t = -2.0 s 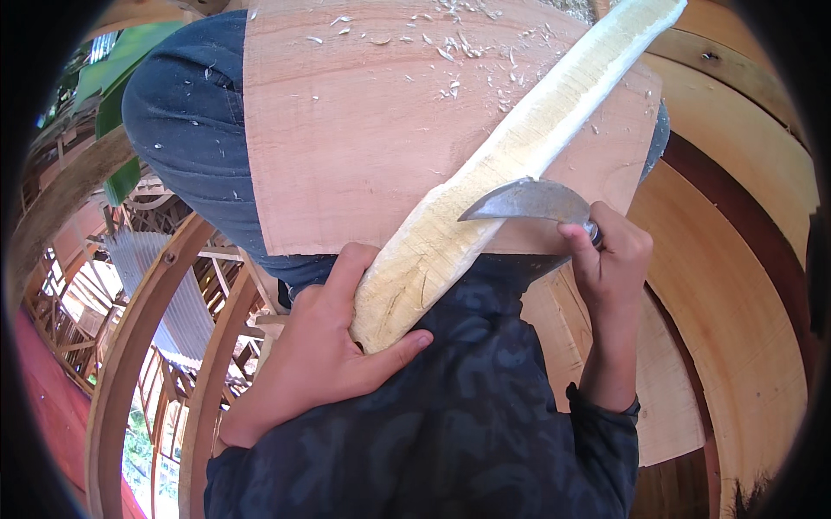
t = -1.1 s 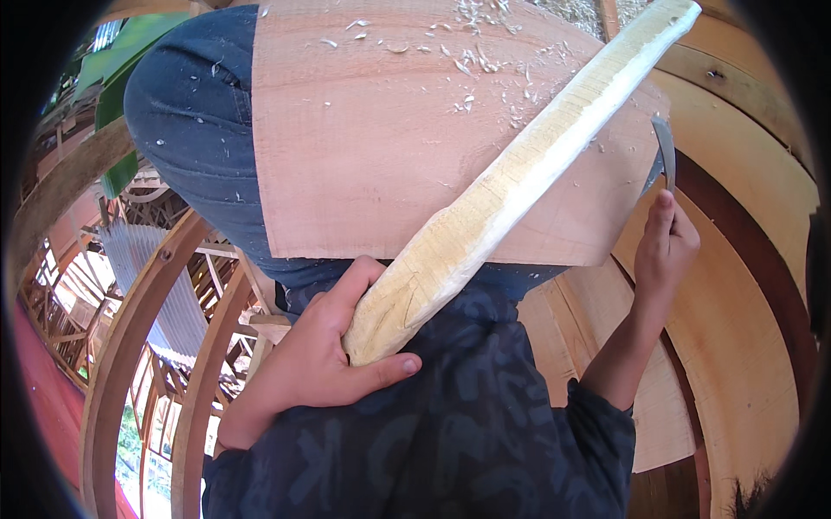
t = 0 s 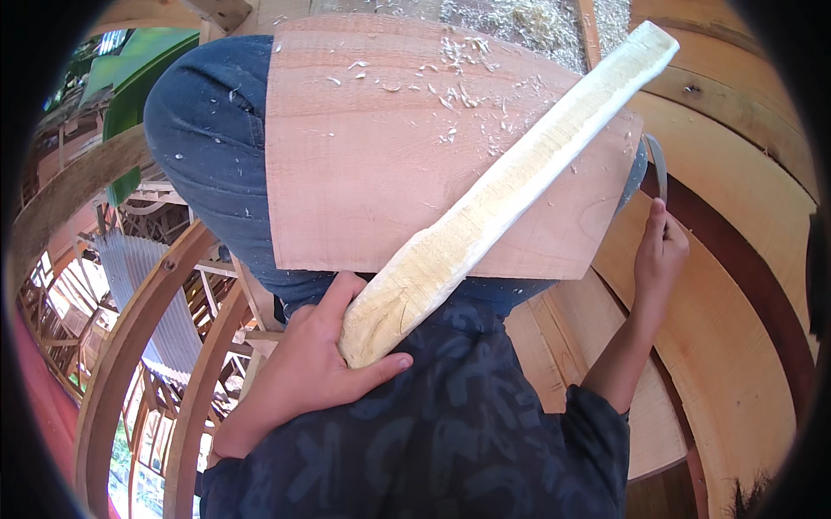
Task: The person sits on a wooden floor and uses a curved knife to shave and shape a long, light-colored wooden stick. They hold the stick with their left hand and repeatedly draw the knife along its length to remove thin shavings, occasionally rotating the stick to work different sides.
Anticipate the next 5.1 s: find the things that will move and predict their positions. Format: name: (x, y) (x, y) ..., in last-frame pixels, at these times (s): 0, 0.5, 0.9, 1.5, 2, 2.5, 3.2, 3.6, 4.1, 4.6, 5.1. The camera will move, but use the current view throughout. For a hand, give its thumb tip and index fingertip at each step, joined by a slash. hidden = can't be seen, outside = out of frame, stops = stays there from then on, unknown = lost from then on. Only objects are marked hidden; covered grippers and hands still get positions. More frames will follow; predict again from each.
long pale wooden stick: (509, 184) (508, 169) (528, 160) (525, 151) (526, 145) (523, 144) (520, 150) (510, 157) stops
curved knife: (660, 175) (548, 209) (488, 220) (485, 225) (518, 206) (497, 206) (522, 197) (658, 170) (660, 156) (626, 143) (571, 161)
left hand: (409, 356)/(374, 294) (355, 298)/(334, 282) (363, 300)/(374, 261) (380, 297)/(389, 259) (385, 290)/(389, 257) (380, 301)/(385, 262) (373, 298)/(379, 265) (363, 303)/(369, 269) (367, 305)/(374, 269) (373, 302)/(382, 267) (377, 301)/(386, 263)
right hand: (655, 197)/(650, 234) (537, 237)/(558, 260) (489, 247)/(526, 258) (492, 248)/(531, 265) (519, 220)/(558, 234) (502, 229)/(545, 241) (527, 213)/(562, 234) (650, 188)/(647, 223) (640, 170)/(643, 210) (611, 171)/(623, 210) (569, 175)/(594, 207)

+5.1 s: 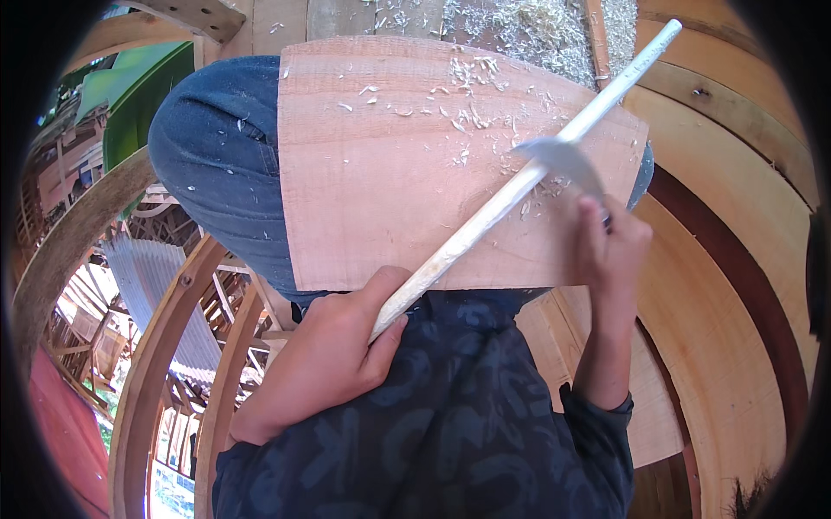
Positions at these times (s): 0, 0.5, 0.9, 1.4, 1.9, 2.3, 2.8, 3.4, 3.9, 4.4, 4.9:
long pale wooden stick: (527, 178) (525, 180) (512, 181) (519, 173) (520, 172) (521, 174) (521, 185) (522, 183) (518, 170) (502, 160) (489, 165)
curved knife: (582, 173) (510, 235) (656, 185) (652, 158) (530, 215) (502, 244) (624, 212) (644, 203) (622, 198) (527, 225) (656, 179)
left hand: (398, 320)/(405, 283) (373, 326)/(386, 272) (365, 334)/(375, 290) (371, 333)/(384, 287) (379, 323)/(390, 275) (385, 326)/(384, 269) (390, 326)/(379, 267) (388, 338)/(367, 283) (394, 328)/(356, 280) (393, 324)/(347, 281) (380, 322)/(345, 282)
right hand: (579, 189)/(603, 217) (507, 258)/(550, 267) (645, 204)/(637, 238) (646, 180)/(640, 214) (539, 228)/(578, 245) (504, 267)/(549, 274) (612, 236)/(622, 264) (633, 222)/(632, 253) (615, 227)/(619, 254) (528, 252)/(562, 267) (649, 190)/(643, 230)

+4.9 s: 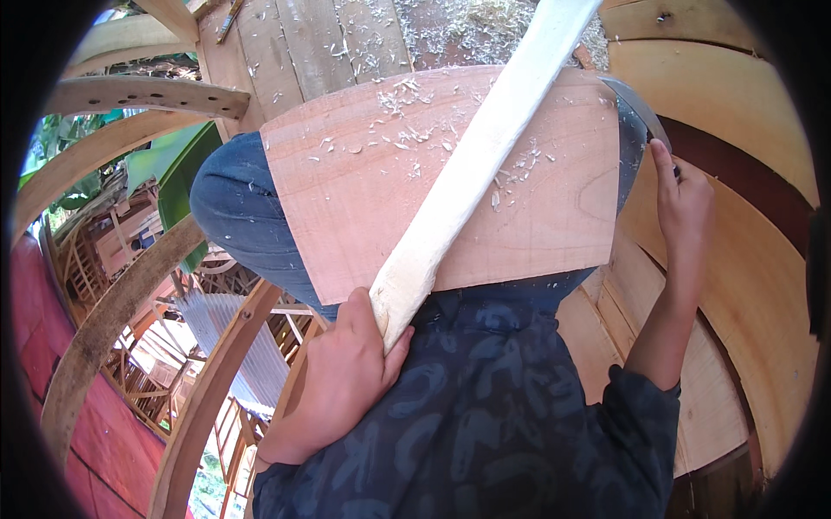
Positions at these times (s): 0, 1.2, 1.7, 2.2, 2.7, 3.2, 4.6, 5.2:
long pale wooden stick: (475, 163) (466, 139) (402, 48) outside outside outside outside outside
curved knife: (652, 123) (652, 75) (581, 21) (696, 30) (709, 32) outside (525, 74) (605, 78)
left hand: (403, 327)/(365, 292) (377, 345)/(348, 303) (318, 301)/(322, 263) (399, 174)/(425, 118) (395, 181)/(422, 136) (395, 187)/(425, 145) (383, 187)/(417, 144) (391, 185)/(422, 141)
right hand: (646, 137)/(660, 185) (649, 91)/(665, 145) (529, 55)/(534, 72) (632, 19)/(634, 38) (663, 22)/(651, 36) (722, 96)/(597, 84) (693, 175)/(382, 254) (691, 274)/(551, 310)

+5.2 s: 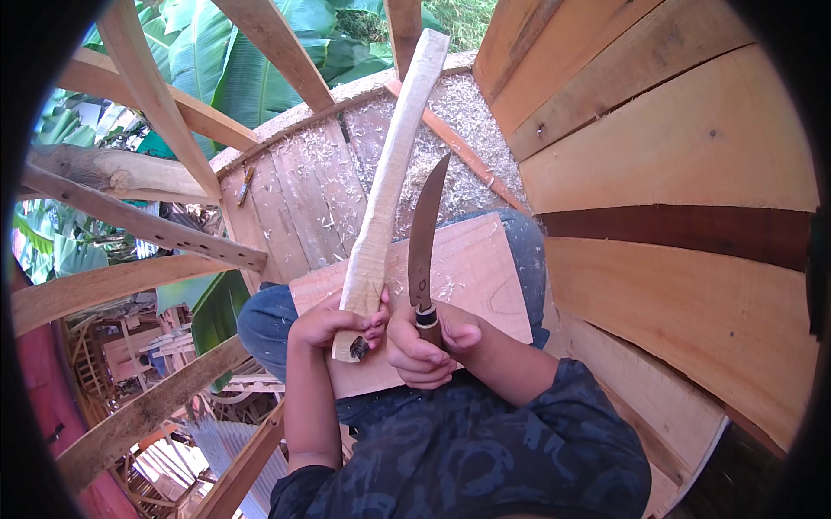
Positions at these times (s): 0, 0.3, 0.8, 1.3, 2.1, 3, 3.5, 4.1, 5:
long pale wooden stick: (386, 195) (385, 200) (385, 204) (384, 207) (380, 216) (381, 223) (381, 225) stops
curved knife: (419, 266) (434, 250) (450, 247) (460, 252) (475, 272) (488, 273) (487, 274) stops
right hand: (487, 328)/(424, 361) (434, 329)/(435, 338) (444, 294)/(455, 326) (482, 308)/(459, 336) (471, 333)/(467, 364) (536, 334)/(499, 349) (531, 351)/(495, 349) (525, 352)/(499, 362) (512, 362)/(491, 368)

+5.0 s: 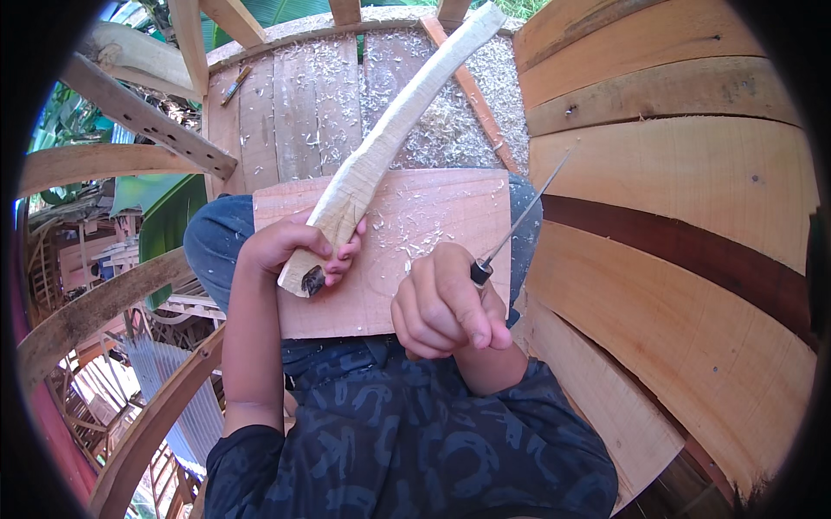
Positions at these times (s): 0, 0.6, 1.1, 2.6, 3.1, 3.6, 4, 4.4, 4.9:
long pale wooden stick: (377, 152) (377, 151) (380, 151) (411, 160) (384, 217) (377, 222) stops
curved knife: (509, 234) (490, 226) (484, 230) (464, 210) (417, 255) (425, 234) (398, 241) (388, 263) (448, 203)
left hand: (326, 254)/(364, 227) (326, 254)/(365, 228) (329, 256)/(365, 229) (353, 290)/(379, 259) (351, 338)/(368, 328) (338, 324)/(368, 327) (330, 332)/(369, 330) (331, 336)/(370, 331) (339, 338)/(372, 329)
right hand: (517, 339)/(488, 341) (515, 332)/(473, 316) (482, 328)/(458, 330) (463, 244)/(453, 241) (431, 273)/(451, 273) (445, 242)/(477, 254) (427, 284)/(431, 256) (427, 292)/(423, 266) (475, 242)/(478, 222)

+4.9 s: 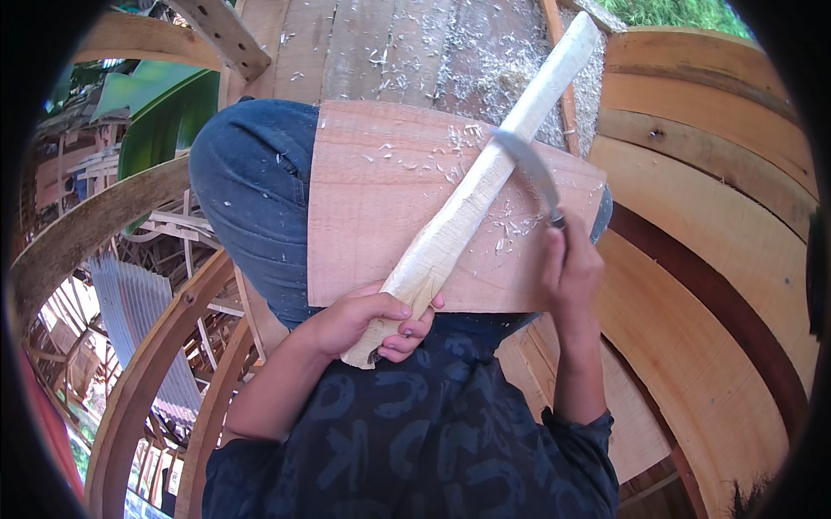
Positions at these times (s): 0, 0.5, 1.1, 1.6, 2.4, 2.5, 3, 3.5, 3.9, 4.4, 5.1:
long pale wooden stick: (475, 189) (475, 191) (474, 194) (486, 190) (489, 197) (492, 197) (494, 199) (495, 201) (496, 203) stops
curved knife: (540, 182) (478, 225) (471, 227) (590, 188) (481, 251) (492, 241) (476, 256) (499, 251) (607, 195) (587, 194) (563, 223)
left hand: (405, 315)/(438, 305) (407, 321)/(433, 307) (413, 330)/(423, 312) (392, 347)/(401, 326) (396, 346)/(399, 329) (399, 346)/(401, 328) (397, 350)/(403, 326) (395, 352)/(398, 327) (400, 351)/(395, 324) stops
right hand: (558, 232)/(566, 213) (512, 262)/(518, 238) (506, 261)/(515, 234) (583, 231)/(590, 215) (512, 283)/(520, 262) (522, 272)/(530, 252) (509, 286)/(516, 266) (536, 280)/(542, 260) (599, 237)/(606, 222) (581, 238)/(586, 224) (566, 260)/(571, 242)

